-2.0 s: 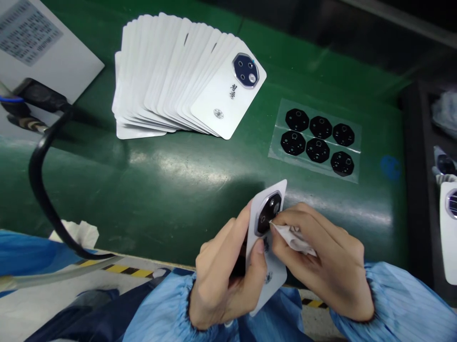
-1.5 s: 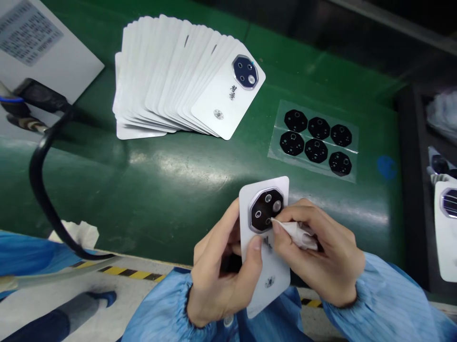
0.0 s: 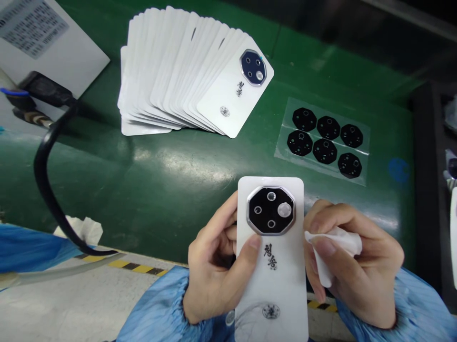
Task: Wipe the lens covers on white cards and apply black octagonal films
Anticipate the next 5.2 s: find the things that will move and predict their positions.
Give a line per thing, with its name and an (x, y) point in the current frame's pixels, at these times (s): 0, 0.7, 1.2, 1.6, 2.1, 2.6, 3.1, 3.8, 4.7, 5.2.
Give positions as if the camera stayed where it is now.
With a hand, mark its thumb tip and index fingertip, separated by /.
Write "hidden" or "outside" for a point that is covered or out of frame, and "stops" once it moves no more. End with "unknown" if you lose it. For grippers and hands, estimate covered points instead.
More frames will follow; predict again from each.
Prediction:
white card with octagonal lens cover: (271, 260) (269, 249) (267, 252) (268, 255) (269, 265) (269, 264) (268, 261) (268, 264) stops
small white wiping cloth: (333, 246) (293, 243) (285, 239) (290, 241) (330, 250) (322, 248) (292, 244) (316, 250) (314, 247) (292, 246)
right hand: (313, 233)/(315, 241) (295, 242)/(275, 229) (302, 255)/(271, 232) (304, 240)/(274, 233) (309, 235)/(303, 236) (307, 232)/(297, 238) (307, 239)/(277, 232) (308, 234)/(287, 239) (304, 230)/(287, 236) (298, 237)/(274, 235)

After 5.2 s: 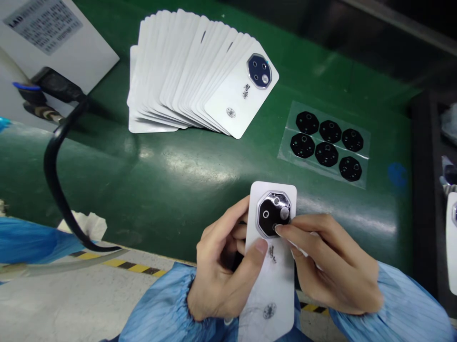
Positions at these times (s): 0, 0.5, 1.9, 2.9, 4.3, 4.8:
small white wiping cloth: (296, 245) (293, 244) (308, 249) (303, 237) hidden (320, 242)

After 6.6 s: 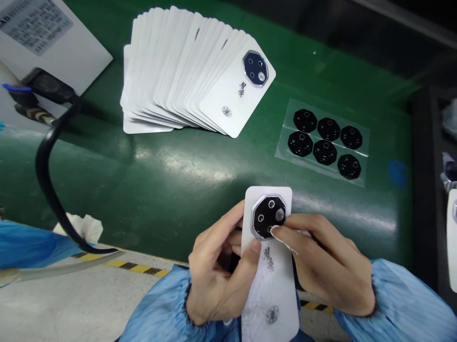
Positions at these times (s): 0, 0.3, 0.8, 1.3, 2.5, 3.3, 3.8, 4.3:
small white wiping cloth: (288, 243) (315, 238) (325, 236) (330, 242) (337, 251) stops
right hand: (303, 241)/(274, 236) (299, 231)/(287, 237) (305, 226)/(300, 231) (310, 232)/(305, 237) (312, 242)/(312, 246) (313, 243)/(311, 245) (313, 244)/(311, 247) (311, 241)/(309, 243)

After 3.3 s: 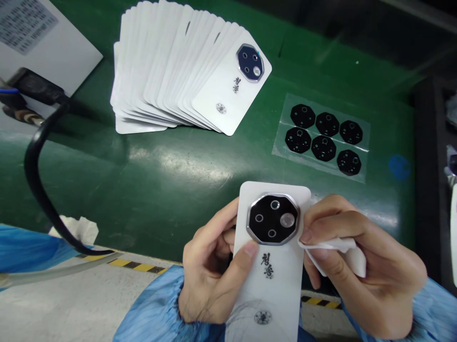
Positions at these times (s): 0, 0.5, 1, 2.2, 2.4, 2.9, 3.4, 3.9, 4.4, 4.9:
small white wiping cloth: (336, 253) (336, 253) (334, 252) (328, 250) (319, 253) (294, 253) (286, 244) (279, 236) (297, 239) (317, 253)
left hand: (256, 237)/(247, 198) (256, 242)/(249, 199) (259, 239)/(247, 199) (260, 239)/(248, 198) (259, 239)/(247, 198) (257, 242)/(252, 200) (254, 238)/(250, 199) (253, 239)/(249, 202) (255, 243)/(255, 205) (258, 239)/(253, 201)
right hand: (311, 243)/(307, 246) (311, 244)/(307, 247) (309, 240)/(305, 243) (305, 237)/(298, 240) (309, 239)/(290, 239) (305, 250)/(276, 242) unknown

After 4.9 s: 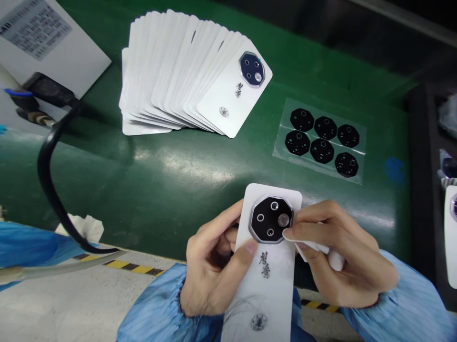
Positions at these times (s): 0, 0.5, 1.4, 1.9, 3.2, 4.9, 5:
small white wiping cloth: (314, 249) (314, 249) (286, 240) (281, 237) (328, 230) (326, 234) (320, 241)
right hand: (310, 227)/(290, 238) (311, 227)/(289, 239) (292, 256)/(274, 239) (296, 249)/(274, 235) (315, 221)/(308, 220) (315, 219)/(298, 225) (296, 229)/(290, 230)

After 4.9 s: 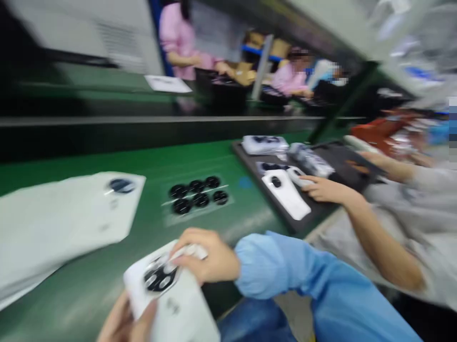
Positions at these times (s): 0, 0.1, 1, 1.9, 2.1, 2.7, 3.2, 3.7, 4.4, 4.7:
white card with octagonal lens cover: hidden hidden (163, 306) (156, 308) (155, 309) (153, 309) (156, 309) (157, 305) (160, 310) (165, 305)
small white wiping cloth: (190, 254) (192, 259) (189, 279) (196, 264) (198, 264) (199, 264) (197, 264) (196, 267) (191, 226) (203, 224)
right hand: (172, 253)/(171, 263) (168, 267)/(168, 271) (188, 273)/(165, 283) (178, 266)/(164, 275) (180, 265)/(165, 272) (181, 267)/(165, 271) (179, 265)/(160, 272) (179, 269)/(158, 276) (181, 229)/(182, 224) (195, 224)/(191, 225)

